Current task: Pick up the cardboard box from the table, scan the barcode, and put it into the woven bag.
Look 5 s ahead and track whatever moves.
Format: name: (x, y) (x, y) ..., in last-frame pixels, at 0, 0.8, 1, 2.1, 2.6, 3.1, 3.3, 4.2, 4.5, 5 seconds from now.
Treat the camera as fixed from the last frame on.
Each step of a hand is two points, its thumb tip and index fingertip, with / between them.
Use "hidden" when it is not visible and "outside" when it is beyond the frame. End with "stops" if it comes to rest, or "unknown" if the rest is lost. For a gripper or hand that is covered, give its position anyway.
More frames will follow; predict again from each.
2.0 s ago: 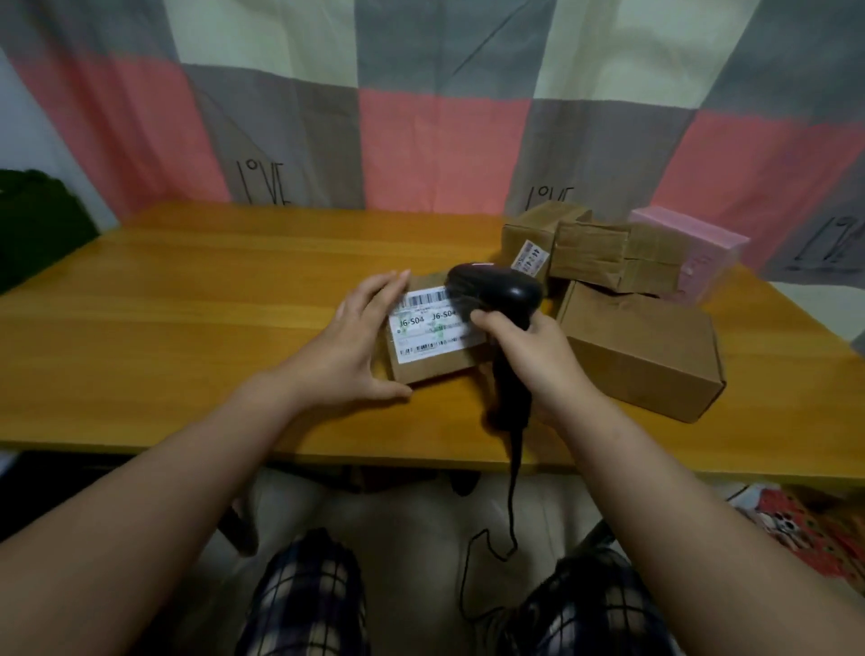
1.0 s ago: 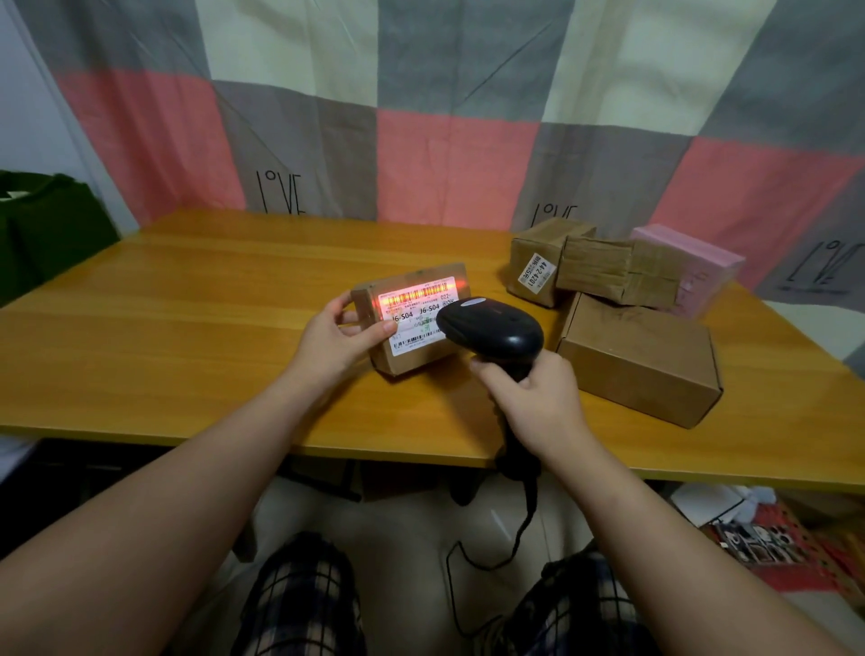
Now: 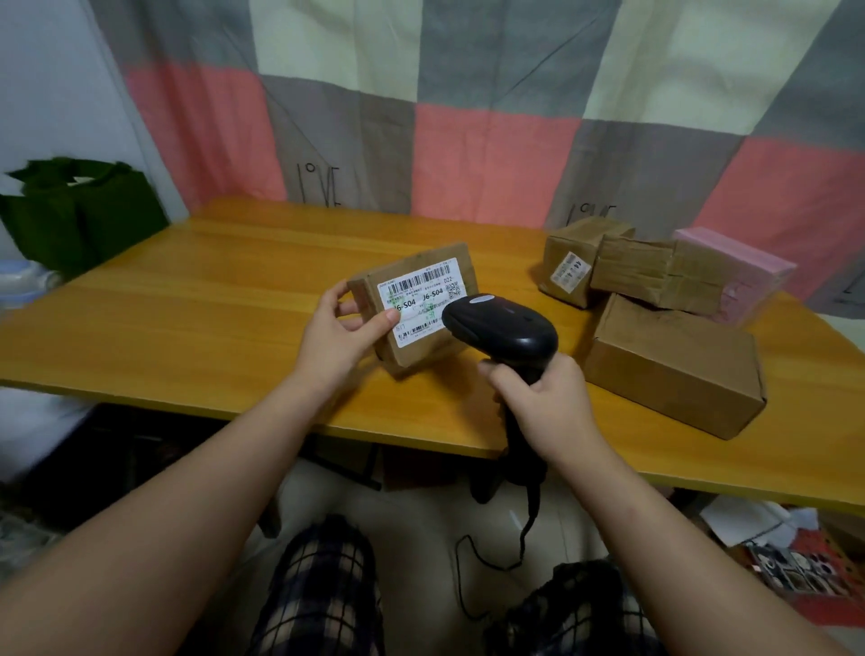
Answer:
black barcode scanner: (510, 354) outside outside (520, 343) (771, 248) (748, 255) (716, 253) (550, 239) (502, 283) (431, 303)
small cardboard box with green-marked label: (416, 307) outside outside hidden hidden hidden hidden hidden hidden hidden
oblong cardboard box with blue writing on label: (578, 260) (578, 260) (578, 260) (578, 260) (578, 260) (585, 250) (572, 251) (407, 267) (376, 297) (358, 315)
left hand: (396, 314)/(350, 276) outside outside (397, 346)/(378, 311) (604, 250)/(580, 220) (620, 230)/(587, 227) (589, 237)/(573, 231) (399, 248)/(361, 246) (354, 338)/(353, 264) (333, 302)/(276, 280)
right hand: (475, 360)/(484, 370) outside outside (486, 349)/(498, 367) (747, 213)/(752, 229) (732, 233)/(726, 240) (692, 229)/(682, 238) (512, 232)/(526, 243) (467, 266)/(471, 268) (393, 279)/(405, 280)

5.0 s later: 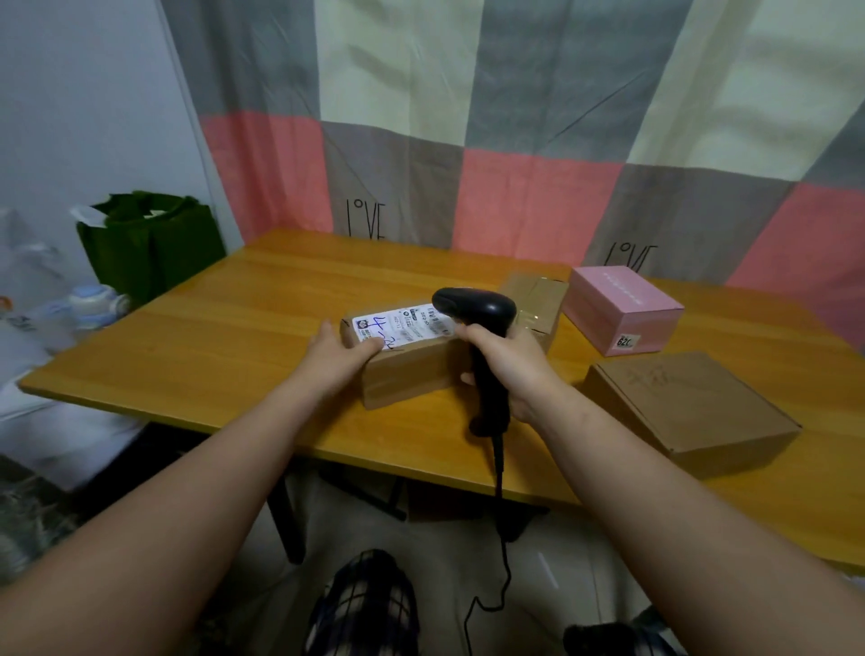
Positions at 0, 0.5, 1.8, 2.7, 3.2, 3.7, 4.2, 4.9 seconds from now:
black barcode scanner: (485, 348) (464, 339) (489, 353) outside outside (206, 610) (243, 572) (432, 467)
oblong cardboard box with blue writing on label: (408, 352) (408, 333) (373, 318) outside outside outside (154, 619) hidden
left hand: (387, 339)/(332, 314) (391, 338)/(371, 343) (371, 356)/(333, 336) outside outside outside (153, 645)/(84, 617) (314, 468)/(304, 432)
right hand: (450, 323)/(461, 324) (437, 327)/(435, 328) (455, 338)/(464, 374) outside outside outside/(189, 627) (226, 636)/(232, 591) (399, 470)/(413, 480)

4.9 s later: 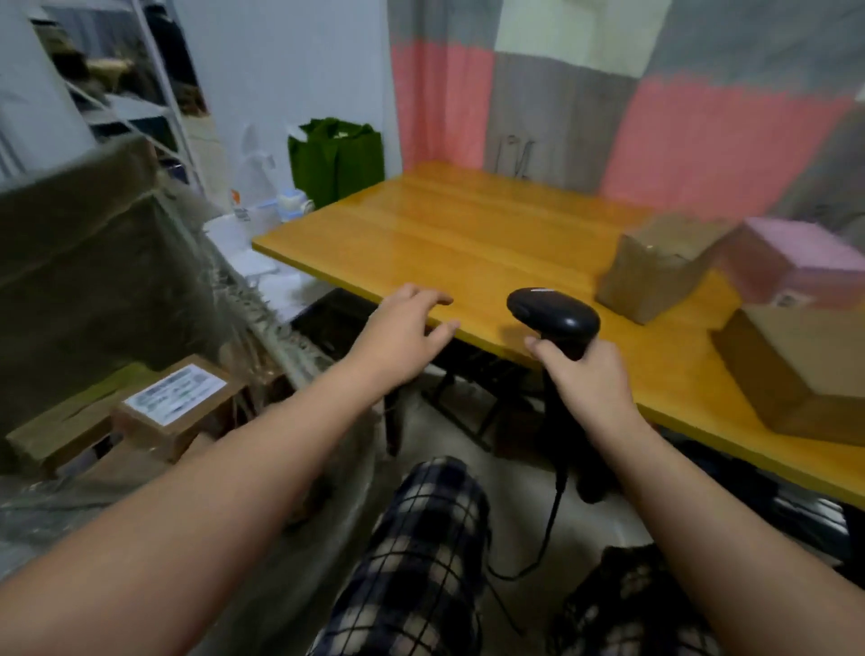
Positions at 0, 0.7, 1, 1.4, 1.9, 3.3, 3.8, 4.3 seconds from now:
black barcode scanner: (557, 338) (775, 326) (726, 309) (674, 283) (718, 268) (677, 332) (691, 296) (370, 385)
taped, creased cardboard box: (660, 265) (703, 233) (649, 231) (620, 244) (626, 209) (648, 236) (651, 228) (212, 342)
left hand: (458, 319)/(452, 296) (679, 268)/(631, 211) (604, 320)/(616, 269) (601, 256)/(556, 254) (608, 207)/(582, 161) (609, 217)/(598, 196) (622, 249)/(591, 198) (229, 364)/(143, 328)
right hand: (527, 335)/(538, 344) (736, 307)/(748, 323) (698, 283)/(712, 279) (653, 258)/(654, 264) (681, 242)/(696, 239) (643, 337)/(652, 350) (650, 296)/(674, 274) (332, 420)/(353, 390)

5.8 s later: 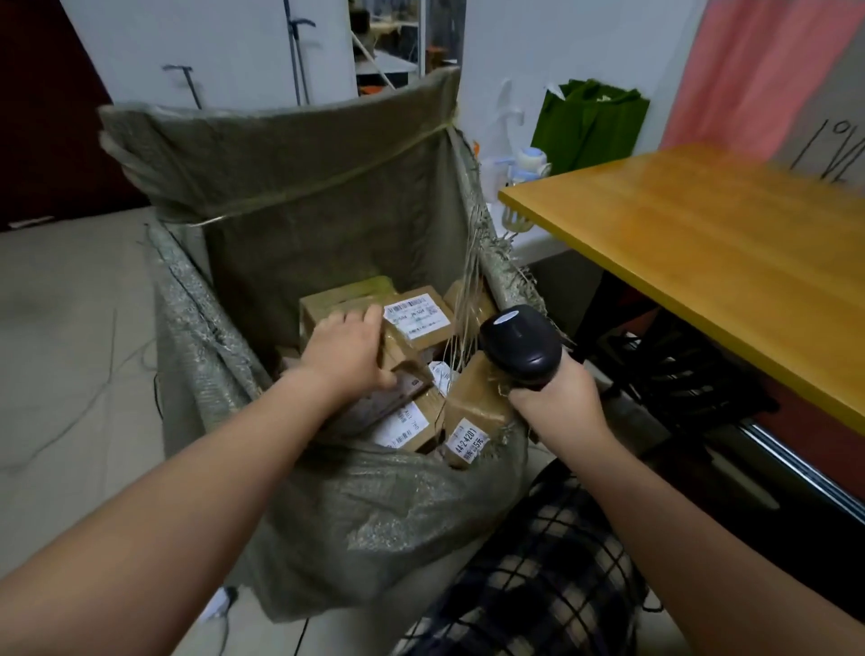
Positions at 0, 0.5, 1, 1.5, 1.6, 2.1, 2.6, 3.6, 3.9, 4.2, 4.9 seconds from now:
black barcode scanner: (520, 349) (505, 359) (750, 364) outside outside outside outside outside outside outside outside
taped, creased cardboard box: (383, 381) (362, 403) hidden hidden hidden hidden hidden hidden hidden hidden hidden
left hand: (396, 375)/(376, 316) (375, 376)/(393, 343) (620, 323)/(625, 279) outside outside outside outside outside outside outside outside
right hand: (511, 392)/(516, 357) (491, 393)/(499, 372) (703, 374)/(717, 364) outside outside outside outside outside outside outside outside

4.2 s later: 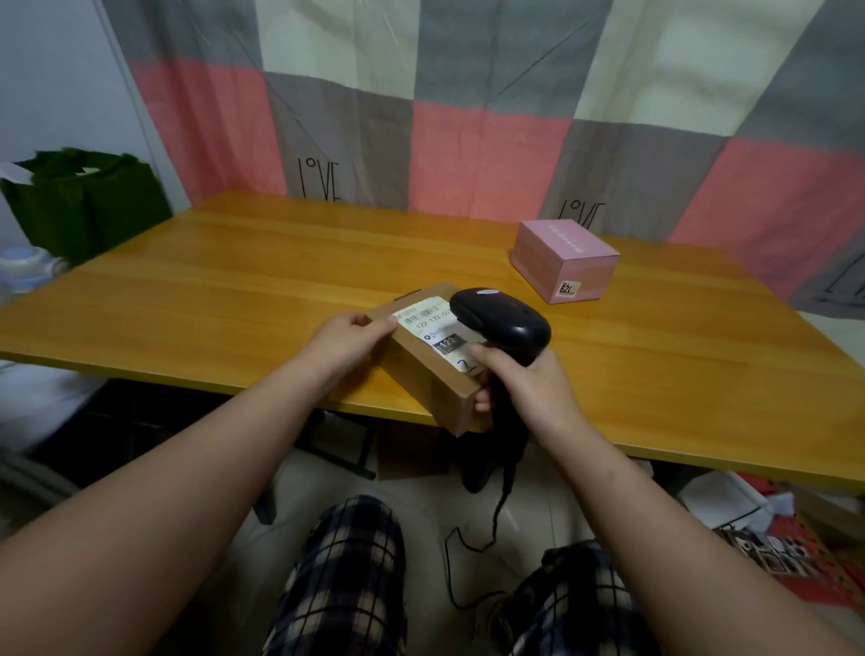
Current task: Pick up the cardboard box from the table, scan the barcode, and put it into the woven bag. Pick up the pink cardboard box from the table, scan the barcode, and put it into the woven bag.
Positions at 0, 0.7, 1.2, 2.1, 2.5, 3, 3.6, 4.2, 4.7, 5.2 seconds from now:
black barcode scanner: (504, 345) (492, 325) (491, 321) (143, 456) outside (32, 459) (79, 438) (354, 352) (661, 307) (623, 266)
flat cardboard mailer box: (432, 354) (413, 281) (413, 282) outside outside outside outside outside stops
left hand: (397, 315)/(380, 325) (384, 269)/(356, 210) (391, 283)/(356, 206) outside outside outside outside (245, 358)/(216, 314) (562, 293)/(546, 260) (553, 276)/(540, 262)
right hand: (468, 346)/(468, 348) (458, 327)/(470, 340) (458, 322)/(471, 344) (97, 492)/(130, 501) outside (35, 504)/(32, 497) (65, 470)/(66, 439) (329, 370)/(340, 364) (627, 293)/(638, 302) (606, 241)/(597, 260)

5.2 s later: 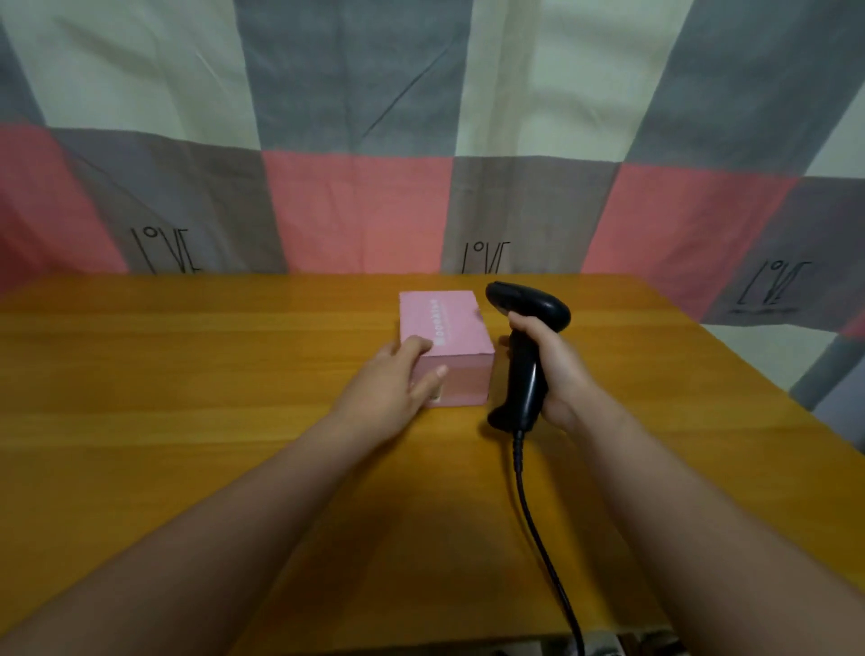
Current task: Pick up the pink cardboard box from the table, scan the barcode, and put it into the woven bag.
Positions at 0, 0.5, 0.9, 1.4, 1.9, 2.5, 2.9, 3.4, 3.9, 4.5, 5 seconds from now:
black barcode scanner: (527, 345) (403, 445) (349, 465) (390, 464) (312, 476) (343, 512) (297, 546) (278, 550) (150, 622) hidden hidden
pink cardboard box: (445, 345) (292, 411) (254, 451) (263, 428) (228, 503) (234, 451) (180, 428) (173, 421) (71, 491) hidden hidden
left hand: (445, 366)/(431, 344) (292, 424)/(234, 404) (163, 433)/(154, 404) (198, 421)/(201, 390) (190, 590)/(146, 434) (188, 489)/(157, 432) (128, 478)/(85, 418) (121, 469)/(77, 411) outside unknown
right hand: (501, 316)/(495, 338) (364, 410)/(365, 425) (311, 439)/(310, 439) (351, 439)/(357, 437) (256, 481)/(272, 448) (304, 464)/(302, 477) (255, 562)/(291, 595) (239, 573)/(268, 605) outside unknown

